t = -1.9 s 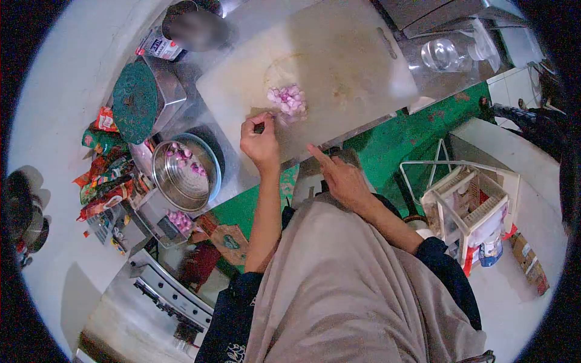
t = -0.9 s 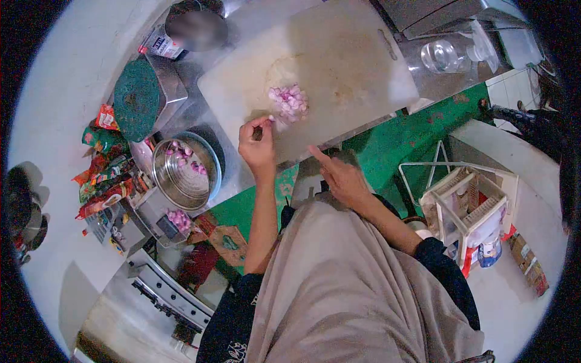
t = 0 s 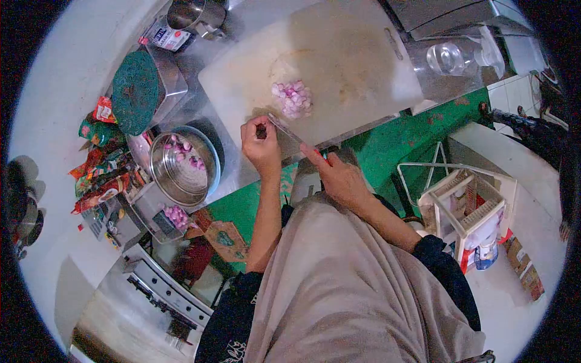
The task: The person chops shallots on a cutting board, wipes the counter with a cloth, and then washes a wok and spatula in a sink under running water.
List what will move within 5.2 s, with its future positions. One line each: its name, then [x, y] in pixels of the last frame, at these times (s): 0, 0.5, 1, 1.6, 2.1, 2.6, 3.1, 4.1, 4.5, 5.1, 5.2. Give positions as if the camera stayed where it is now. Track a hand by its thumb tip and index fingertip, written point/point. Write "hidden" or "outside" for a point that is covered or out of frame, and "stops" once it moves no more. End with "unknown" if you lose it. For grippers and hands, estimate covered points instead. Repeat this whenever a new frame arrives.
red-handled knife: [299, 142] [296, 138] [304, 142] [296, 139] [285, 128] [302, 140] [295, 139] [297, 139] [284, 126] [297, 138] [296, 138]
right hand: [326, 173]/[307, 145] [326, 172]/[304, 141] [328, 171]/[313, 144] [325, 172]/[302, 141] [314, 160]/[292, 132] [325, 171]/[311, 143] [325, 172]/[303, 142] [326, 172]/[304, 143] [317, 159]/[293, 131] [323, 168]/[305, 142] [324, 167]/[304, 142]

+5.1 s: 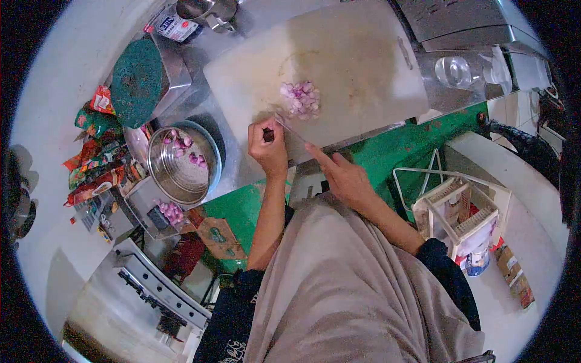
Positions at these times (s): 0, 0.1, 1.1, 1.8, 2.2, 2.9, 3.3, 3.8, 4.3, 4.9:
red-handled knife: [303, 141] [302, 140] [312, 140] [298, 136] [304, 138] [302, 138] [291, 128] [316, 137] [310, 139] [315, 141]
right hand: [327, 171]/[312, 145] [328, 171]/[310, 145] [332, 171]/[319, 144] [328, 167]/[306, 139] [332, 167]/[312, 141] [331, 167]/[310, 141] [322, 158]/[298, 131] [331, 168]/[321, 140] [331, 169]/[319, 142] [338, 173]/[324, 144]

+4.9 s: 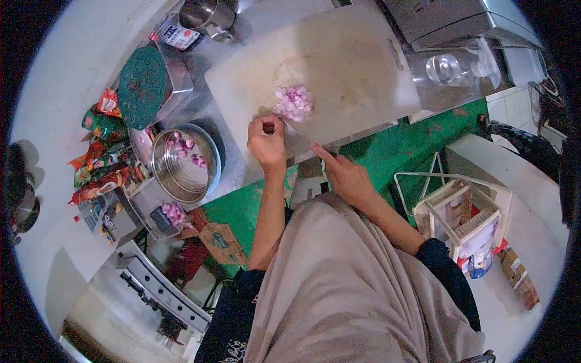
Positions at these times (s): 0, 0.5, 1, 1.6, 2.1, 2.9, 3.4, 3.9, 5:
red-handled knife: [309, 142] [301, 138] [309, 142] [298, 136] [303, 141] [302, 142] [306, 143] [301, 141] [294, 136]
right hand: [331, 172]/[317, 144] [323, 166]/[308, 140] [329, 171]/[317, 146] [322, 163]/[306, 138] [323, 170]/[310, 144] [325, 171]/[310, 145] [328, 172]/[315, 146] [321, 168]/[308, 143] [317, 164]/[303, 138]

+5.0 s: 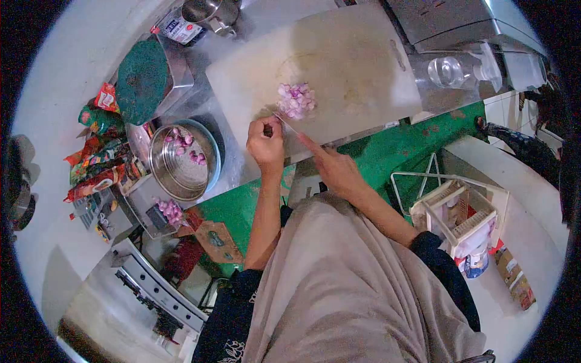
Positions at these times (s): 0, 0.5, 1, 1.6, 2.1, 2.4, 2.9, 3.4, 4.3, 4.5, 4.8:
red-handled knife: [297, 133] [308, 143] [299, 139] [314, 147] [324, 123] [326, 127] [356, 142] [314, 137] [319, 117] [310, 126] [320, 115]
pile of sliced shallots: [296, 99] [296, 99] [296, 99] [296, 99] [294, 109] [295, 109] [295, 108] [295, 108] [306, 95] [304, 95] [310, 93]
left hand: [275, 122]/[273, 121] [274, 122]/[272, 122] [272, 123]/[270, 122] [276, 124]/[276, 121] [295, 148]/[303, 122] [290, 139]/[315, 115] [278, 126]/[284, 97] [263, 150]/[271, 105] [240, 168]/[234, 144] [244, 168]/[238, 144] [248, 167]/[241, 143]
right hand: [319, 163]/[306, 136] [325, 172]/[314, 146] [321, 168]/[305, 141] [332, 175]/[323, 149] [338, 161]/[347, 131] [341, 160]/[349, 130] [372, 176]/[378, 149] [334, 160]/[331, 140] [331, 144]/[332, 119] [322, 150]/[320, 128] [330, 141]/[329, 119]

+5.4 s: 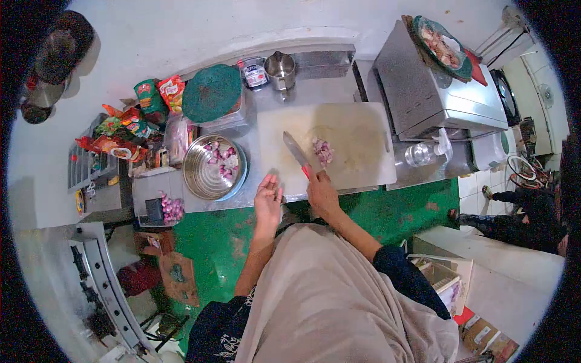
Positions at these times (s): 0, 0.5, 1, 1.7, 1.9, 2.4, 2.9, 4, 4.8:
red-handled knife: [302, 162] [291, 158] [295, 174] stops
left hand: [272, 191]/[269, 176] [267, 197]/[263, 185] [284, 196]/[288, 186] [305, 313]/[311, 310] [298, 345]/[303, 340] outside outside outside outside
right hand: [311, 184]/[310, 168] [295, 181]/[297, 169] [317, 227]/[317, 218] [276, 334]/[281, 333] [254, 355]/[259, 355] outside outside outside outside

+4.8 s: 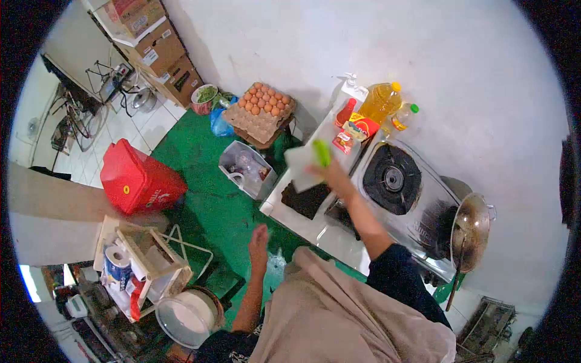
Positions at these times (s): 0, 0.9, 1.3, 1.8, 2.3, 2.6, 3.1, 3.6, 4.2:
clear container with green lid: [309, 162] [287, 266] [298, 290] [217, 292] [140, 184] [165, 155] [242, 162] [231, 164] [228, 161]
left hand: [265, 234]/[265, 226] [257, 262]/[274, 245] [285, 266]/[282, 252] [233, 259]/[221, 249] [163, 206]/[172, 198] [177, 179]/[186, 177] [218, 186]/[218, 188] [224, 178]/[225, 180] [224, 174]/[226, 177]
right hand: [305, 170]/[315, 144] [290, 257]/[296, 228] [300, 275]/[300, 249] [245, 269]/[242, 238] [162, 212]/[168, 187] [194, 183]/[201, 169] [253, 181]/[264, 173] [244, 178]/[255, 175] [258, 181]/[262, 176]

